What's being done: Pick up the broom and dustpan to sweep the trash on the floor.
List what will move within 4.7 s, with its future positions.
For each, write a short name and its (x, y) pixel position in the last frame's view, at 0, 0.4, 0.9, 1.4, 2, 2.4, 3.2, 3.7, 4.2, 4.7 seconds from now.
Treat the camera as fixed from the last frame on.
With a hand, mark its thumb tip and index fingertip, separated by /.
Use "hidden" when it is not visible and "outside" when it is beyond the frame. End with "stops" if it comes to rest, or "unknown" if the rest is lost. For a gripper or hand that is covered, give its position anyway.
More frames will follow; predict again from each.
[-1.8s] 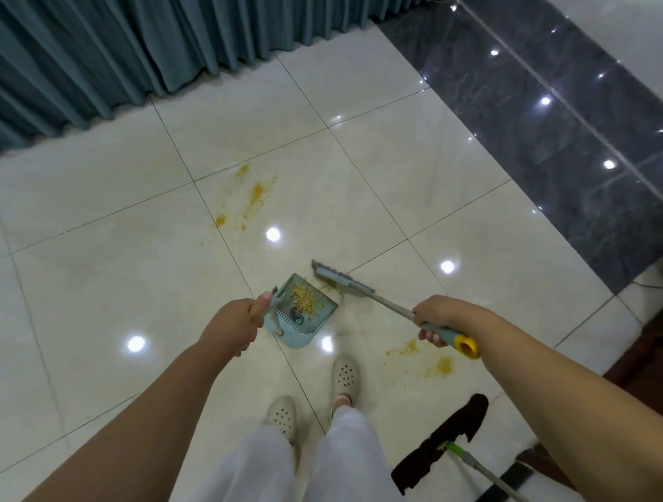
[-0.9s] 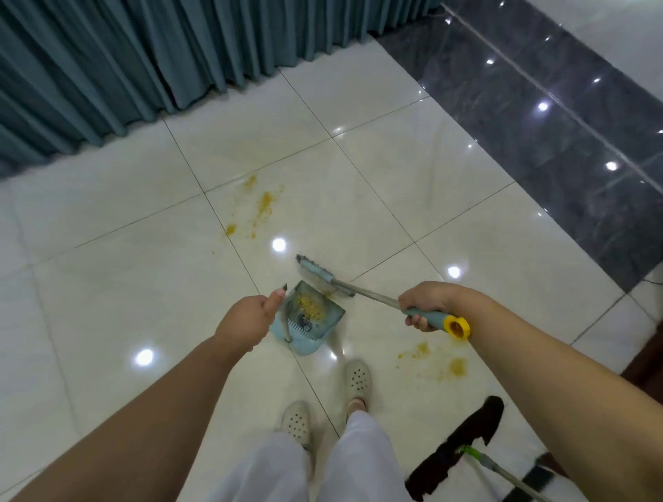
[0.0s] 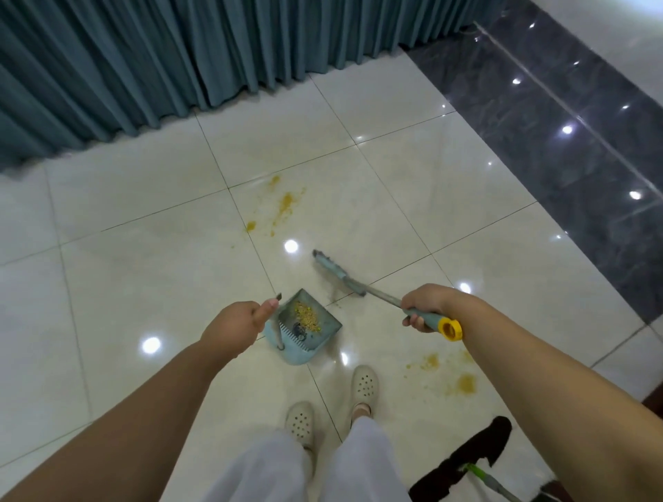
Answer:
teal broom with yellow-tipped handle: (380, 295) (363, 306) (338, 325) (336, 302) (321, 317) (307, 302) (322, 351) (378, 346) (377, 335) (264, 411)
teal long-handled dustpan: (301, 327) (283, 328) (270, 335) (249, 347) (250, 365) (226, 381) (231, 403) (243, 423) (221, 403) (163, 415)
left hand: (272, 297)/(259, 329) (248, 301)/(236, 335) (245, 303)/(231, 336) (210, 334)/(200, 370) (207, 355)/(198, 394) (175, 387)/(171, 431) (181, 398)/(183, 442) (176, 422)/(175, 470) (154, 390)/(141, 435) (134, 370)/(115, 410)
right hand: (406, 309)/(405, 315) (382, 320)/(382, 326) (370, 338)/(370, 342) (355, 309)/(356, 316) (353, 324)/(352, 329) (323, 308)/(327, 311) (354, 372)/(358, 369) (402, 372)/(403, 370) (392, 347)/(392, 348) (296, 432)/(297, 438)

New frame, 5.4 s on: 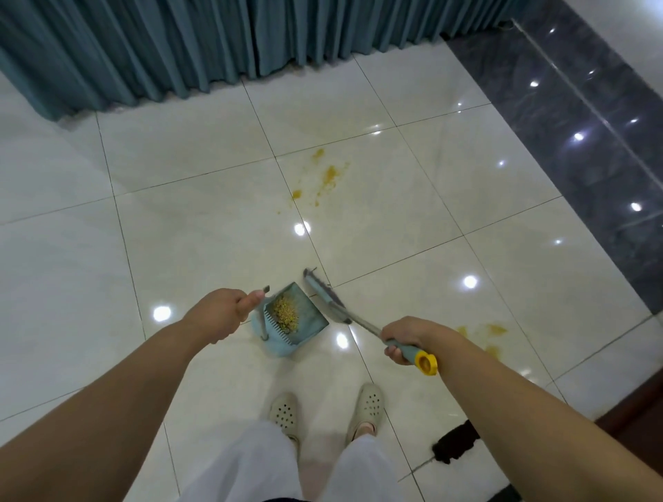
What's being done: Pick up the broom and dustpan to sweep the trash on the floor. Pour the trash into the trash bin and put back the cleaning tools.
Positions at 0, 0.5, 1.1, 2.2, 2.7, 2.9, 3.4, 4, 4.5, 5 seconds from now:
teal broom with yellow-tipped handle: (363, 323) (359, 312) (305, 318) (375, 255) (430, 221) (436, 214) (364, 225) (191, 366) outside outside
teal long-handled dustpan: (288, 320) (270, 329) (220, 333) (288, 250) (355, 190) (359, 175) (330, 153) (244, 276) outside outside
left hand: (262, 289)/(240, 319) (226, 298)/(205, 333) (170, 311)/(152, 350) (262, 229)/(244, 259) (334, 159)/(310, 181) (344, 140)/(319, 159) (323, 138)/(295, 139) (257, 242)/(242, 232) outside/(34, 401) outside
right hand: (385, 341)/(386, 348) (391, 328)/(393, 335) (324, 331)/(327, 339) (391, 265)/(390, 269) (442, 236)/(441, 234) (448, 229)/(445, 229) (359, 244)/(351, 244) (154, 386)/(135, 380) outside outside

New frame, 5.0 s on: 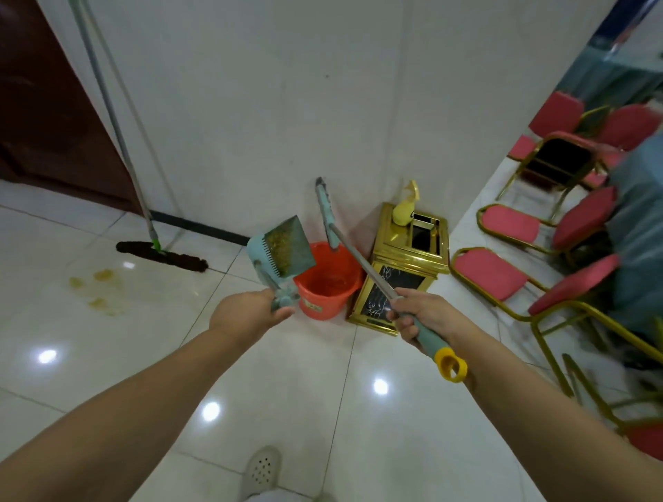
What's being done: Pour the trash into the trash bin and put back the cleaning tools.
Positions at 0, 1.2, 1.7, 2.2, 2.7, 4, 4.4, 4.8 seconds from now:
teal broom with yellow-tipped handle: (371, 272) (392, 287) (391, 294) (392, 289) (340, 285) (259, 250) (268, 255) (276, 241)
teal long-handled dustpan: (281, 255) (325, 258) (323, 262) (306, 266) (269, 305) (248, 290) (253, 294) (260, 281)
left hand: (293, 304)/(271, 306) (293, 359)/(289, 345) (299, 368)/(295, 355) (335, 300)/(308, 301) (248, 295)/(240, 331) (269, 285)/(280, 305) (290, 301)/(291, 313) (297, 295)/(303, 302)
right hand: (387, 309)/(381, 294) (408, 321)/(405, 309) (407, 326)/(407, 316) (407, 314)/(410, 316) (363, 304)/(358, 305) (267, 249)/(267, 256) (273, 256)/(271, 264) (284, 240)/(281, 245)

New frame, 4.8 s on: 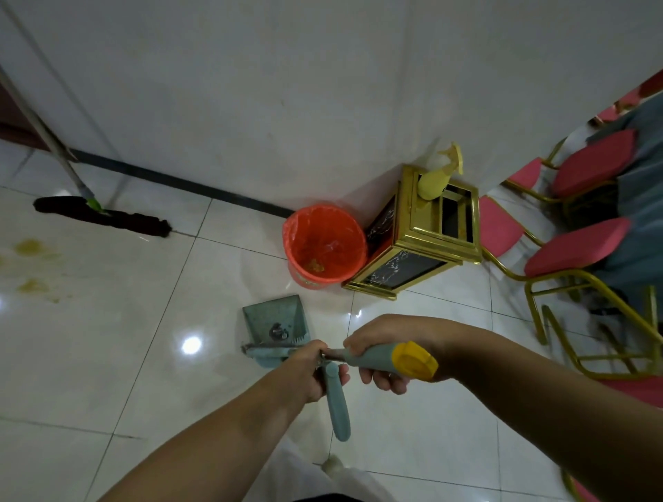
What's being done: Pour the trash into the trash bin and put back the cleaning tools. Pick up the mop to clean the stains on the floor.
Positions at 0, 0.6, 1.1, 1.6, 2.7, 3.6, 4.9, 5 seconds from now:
teal broom with yellow-tipped handle: (337, 355) (387, 316) (428, 316) (432, 316) hidden hidden hidden hidden
teal long-handled dustpan: (278, 333) (319, 329) (325, 317) (326, 310) hidden hidden hidden hidden
green-handled mop with dark brown cloth: (54, 148) (54, 148) (54, 148) (54, 148) (54, 148) outside outside outside
left hand: (334, 357)/(341, 361) (372, 313)/(382, 328) (408, 312)/(413, 329) (376, 304)/(390, 317) outside outside outside outside
right hand: (346, 346)/(352, 372) (406, 280)/(390, 307) (436, 297)/(428, 312) (434, 301)/(440, 311) outside outside outside outside

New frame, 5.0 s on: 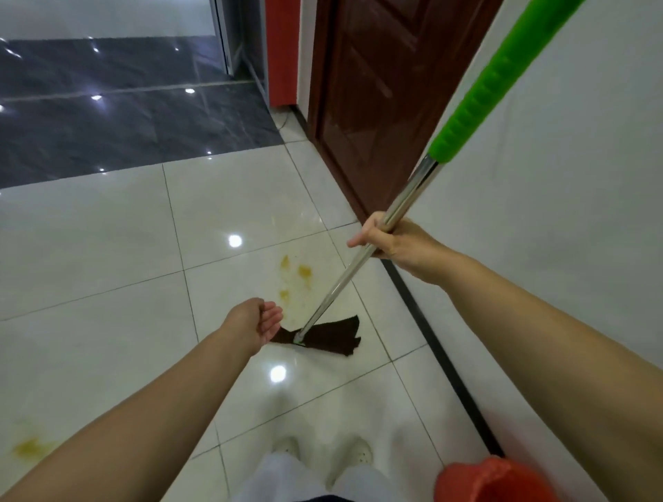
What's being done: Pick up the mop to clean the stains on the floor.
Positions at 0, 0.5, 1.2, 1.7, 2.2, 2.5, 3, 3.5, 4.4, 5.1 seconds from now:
green-handled mop with dark brown cloth: (365, 254) (367, 407) outside outside outside (317, 478) (310, 347) (337, 426) outside (450, 458)
left hand: (263, 308)/(276, 308) (294, 386)/(306, 391) outside outside outside (332, 426)/(338, 444) (316, 337)/(318, 347) (341, 399)/(351, 409) outside (447, 443)/(453, 451)
right hand: (357, 233)/(357, 245) (369, 379)/(368, 374) outside outside outside (327, 495)/outside (313, 360)/(312, 368) (340, 442)/(339, 446) outside outside

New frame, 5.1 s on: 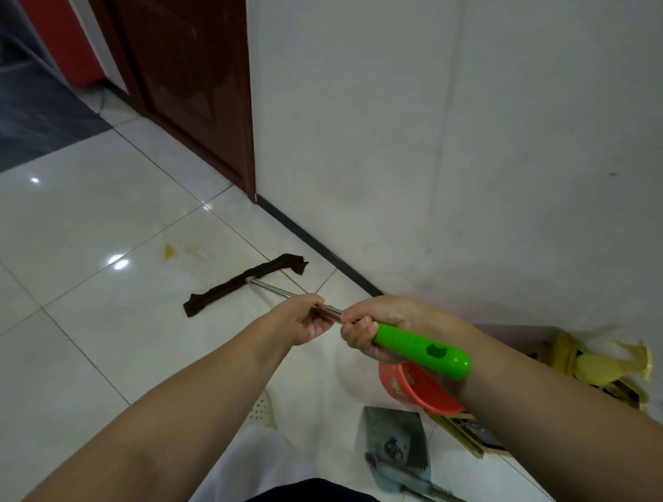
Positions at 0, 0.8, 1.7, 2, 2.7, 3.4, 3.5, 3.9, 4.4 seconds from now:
green-handled mop with dark brown cloth: (311, 304) (275, 206) (342, 160) (336, 163) (263, 140) (170, 113) (160, 111) (154, 104) (214, 117)
left hand: (322, 304)/(326, 306) (284, 215)/(285, 215) (344, 170)/(346, 166) (335, 171)/(340, 169) (265, 159)/(269, 157) (177, 126)/(180, 129) (165, 119)/(171, 125) (161, 118)/(162, 114) (217, 134)/(222, 129)
right hand: (342, 329)/(352, 324) (301, 216)/(302, 206) (380, 151)/(385, 142) (371, 158)/(372, 151) (284, 127)/(292, 113) (184, 105)/(184, 102) (171, 105)/(172, 101) (164, 101)/(163, 97) (229, 113)/(231, 104)

